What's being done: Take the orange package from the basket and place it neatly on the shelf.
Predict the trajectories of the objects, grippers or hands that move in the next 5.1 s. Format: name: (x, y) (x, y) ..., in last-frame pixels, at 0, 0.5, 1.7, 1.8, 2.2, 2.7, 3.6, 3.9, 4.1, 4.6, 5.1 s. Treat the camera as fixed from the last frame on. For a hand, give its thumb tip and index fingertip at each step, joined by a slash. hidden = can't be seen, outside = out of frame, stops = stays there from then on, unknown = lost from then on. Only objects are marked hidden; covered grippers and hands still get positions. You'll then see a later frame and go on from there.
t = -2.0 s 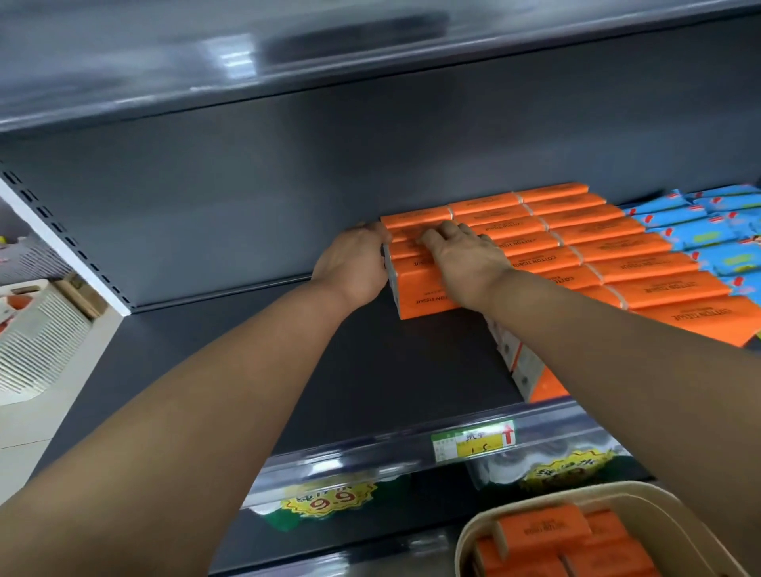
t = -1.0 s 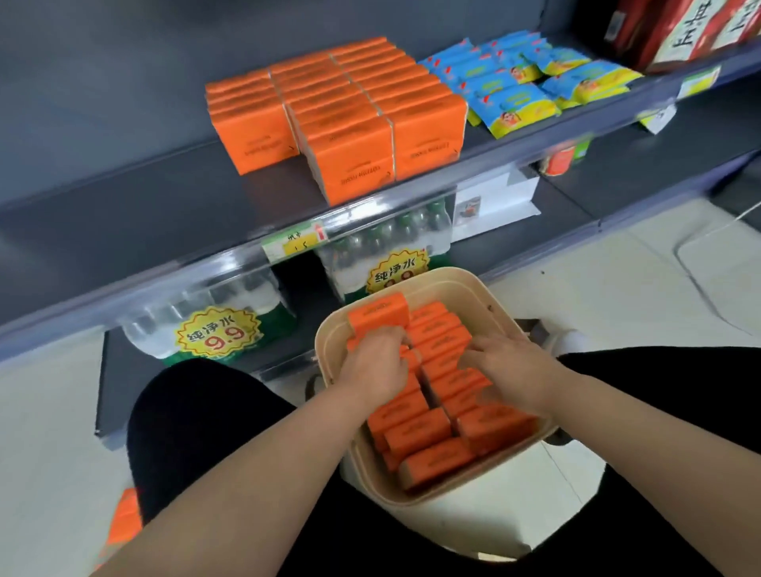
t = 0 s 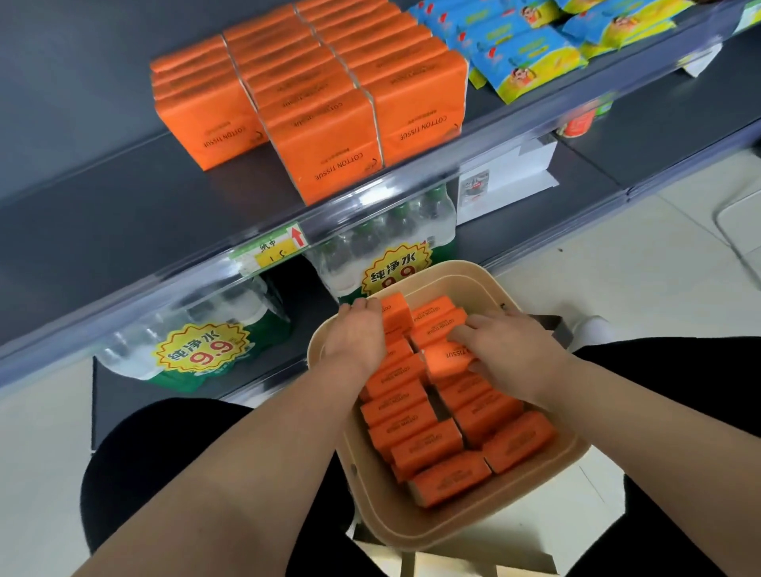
orange tissue pack: (383, 316) (382, 327) (193, 137) (206, 132) (222, 133) (203, 109) stops
orange tissue pack: (457, 356) (451, 353) (232, 219) (225, 212) (220, 207) (206, 152) (221, 144) stops
left hand: (369, 327)/(374, 300) (368, 334)/(363, 310) (164, 128)/(160, 93) (185, 123)/(180, 84) (213, 121)/(194, 80) (103, 92)/(105, 62) (164, 168)/(169, 133) (337, 300)/(345, 277) (395, 374)/(401, 356) (394, 398)/(403, 386) (401, 394)/(410, 383)
right hand: (465, 353)/(446, 334) (459, 345)/(438, 329) (239, 208)/(210, 172) (228, 199)/(199, 163) (209, 193)/(185, 157) (202, 128)/(164, 105) (295, 193)/(246, 158) (432, 328)/(403, 304) (481, 373)/(459, 360) (480, 399)/(466, 389) (487, 415)/(475, 406)

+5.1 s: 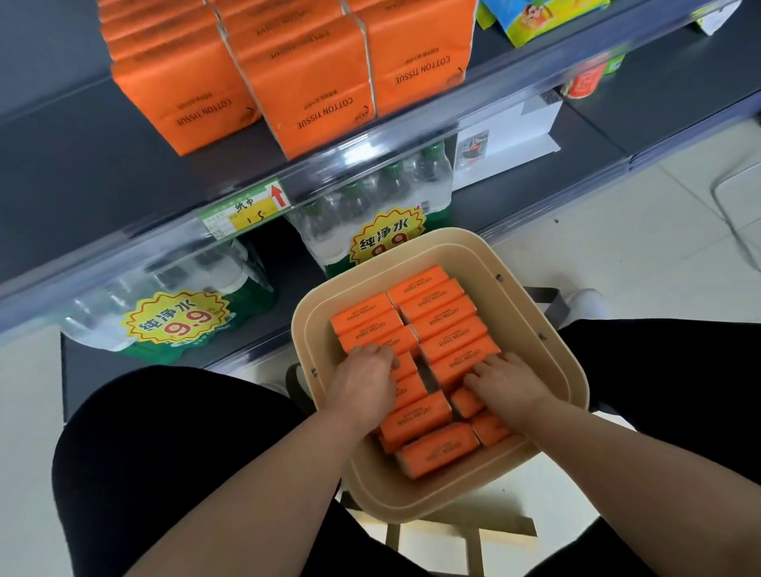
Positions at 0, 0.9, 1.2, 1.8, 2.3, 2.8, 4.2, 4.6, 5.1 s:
orange tissue pack: (416, 420) (424, 408) (390, 350) (187, 131) (201, 103) (178, 82) stops
orange tissue pack: (480, 395) (473, 353) (459, 319) (351, 186) (289, 177) (159, 117) (211, 138) stops
left hand: (391, 367)/(401, 356) (415, 412)/(415, 392) (386, 372)/(376, 344) (130, 117)/(135, 57) (164, 101)/(167, 41) (7, 86)/(27, 29) (354, 305)/(367, 282) (388, 368)/(396, 355) (393, 391)/(391, 375)
right hand: (478, 388)/(466, 379) (479, 343)/(458, 320) (472, 316)/(447, 284) (377, 169)/(318, 119) (307, 154)/(246, 105) (159, 97)/(99, 51) (449, 298)/(424, 266) (471, 351)/(456, 339) (469, 380)/(461, 356)

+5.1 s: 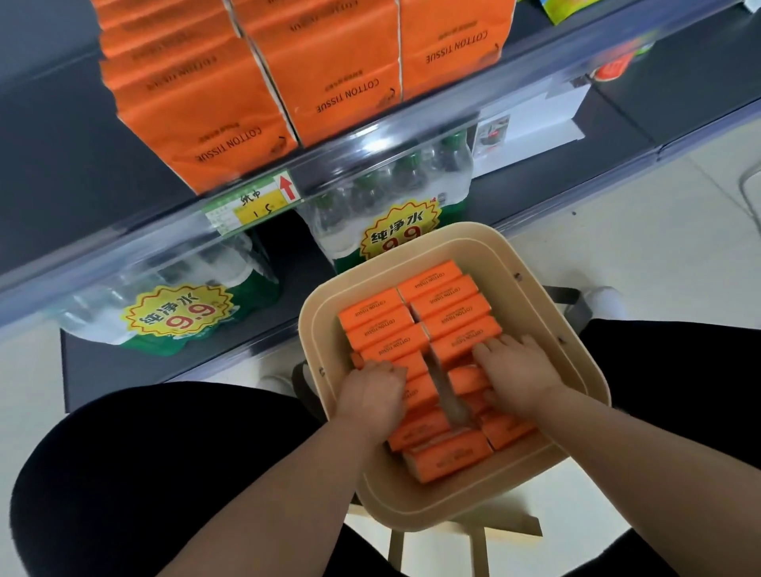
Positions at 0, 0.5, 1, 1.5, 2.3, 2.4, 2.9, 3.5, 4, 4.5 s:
orange tissue pack: (407, 395) (415, 409) (379, 337) (16, 229) (18, 19) (26, 6) outside outside outside outside
orange tissue pack: (480, 375) (465, 349) (469, 313) (275, 203) outside outside outside outside (37, 15) (68, 20)
left hand: (402, 393)/(400, 375) (409, 411)/(409, 392) (377, 358)/(372, 331) outside outside outside outside outside (12, 28)/outside (11, 15)/outside
right hand: (482, 383)/(473, 358) (477, 366)/(470, 340) (483, 322)/(462, 280) (309, 217)/(275, 131) outside outside outside outside outside outside

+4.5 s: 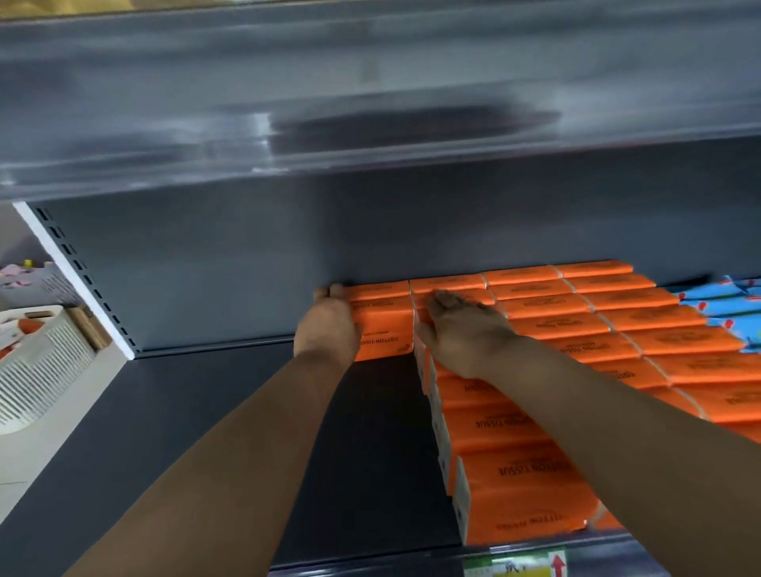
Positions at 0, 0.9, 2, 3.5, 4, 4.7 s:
orange tissue pack: outside outside outside outside (354, 394) (382, 346)
orange tissue pack: outside outside outside outside (558, 367) (499, 324)
left hand: (350, 321)/(340, 297) outside outside outside/(438, 539) (308, 386)/(331, 343) (341, 346)/(364, 309)
right hand: (415, 320)/(426, 289) outside outside outside (620, 364)/(560, 295) (543, 314)/(495, 258)

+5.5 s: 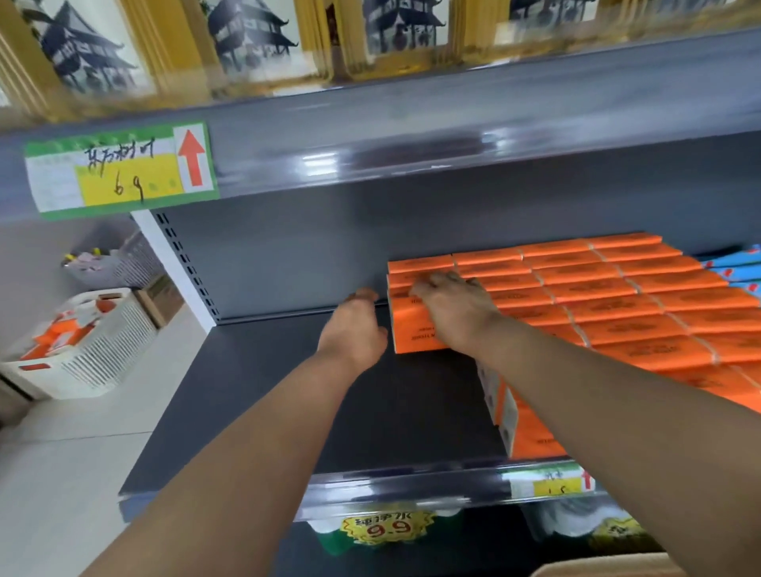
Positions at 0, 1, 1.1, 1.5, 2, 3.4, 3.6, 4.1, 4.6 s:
orange tissue pack: outside outside outside outside outside outside outside (553, 492) (432, 370)
orange tissue pack: outside outside outside outside outside outside outside outside (612, 345)
left hand: (378, 325)/(372, 295) (470, 368)/(471, 324) (525, 414)/(525, 369) outside outside outside outside (560, 556)/(541, 486) (404, 374)/(410, 342)
right hand: (443, 307)/(412, 285) (549, 374)/(522, 336) (612, 438)/(579, 397) outside outside outside outside outside (673, 351)/(611, 289)

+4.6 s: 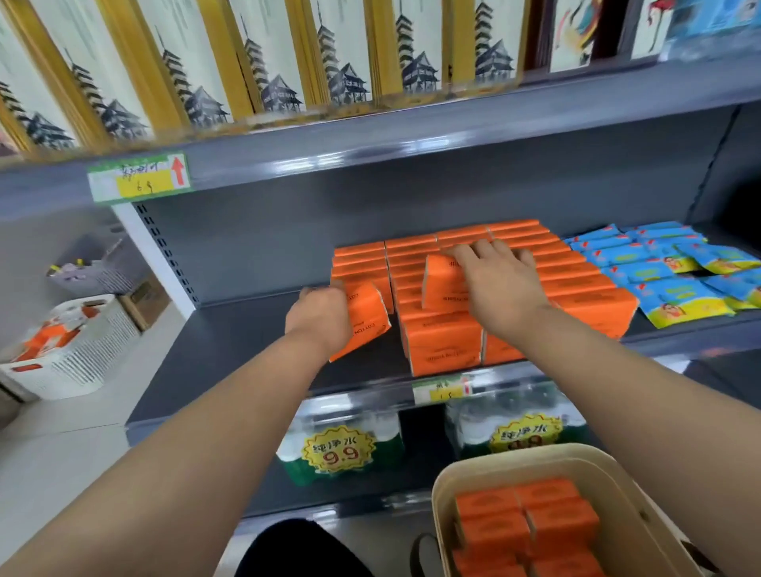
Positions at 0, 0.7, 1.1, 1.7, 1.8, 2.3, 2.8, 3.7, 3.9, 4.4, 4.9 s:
orange tissue pack: (357, 319) (370, 306) (357, 293) stops
orange tissue pack: (454, 282) (430, 262) (336, 280) (360, 321) (360, 321) (369, 326) stops
orange tissue pack: (495, 531) (495, 531) (495, 531) (495, 531) (495, 531) (495, 531) (495, 531) (498, 529) (498, 531) (501, 542) (492, 491)
orange tissue pack: (562, 521) (562, 521) (562, 521) (562, 521) (562, 521) (562, 521) (562, 521) (559, 531) (563, 535) (589, 564) (570, 512)
left hand: (328, 313)/(334, 295) (349, 301)/(355, 274) (277, 306)/(283, 276) (326, 315)/(333, 297) (327, 317)/(333, 300) (337, 326)/(349, 298) (485, 455)/(492, 434) (496, 526)/(497, 513) (495, 526)/(498, 512) (501, 537)/(501, 518) (484, 500)/(486, 475)
right hand: (483, 280)/(451, 246) (453, 254)/(428, 223) (352, 271)/(328, 239) (369, 309)/(348, 288) (372, 309)/(349, 287) (404, 332)/(394, 297) (579, 496)/(561, 458) (567, 529)/(555, 511) (576, 536)/(569, 518) (603, 561)/(584, 542) (590, 520)/(563, 486)

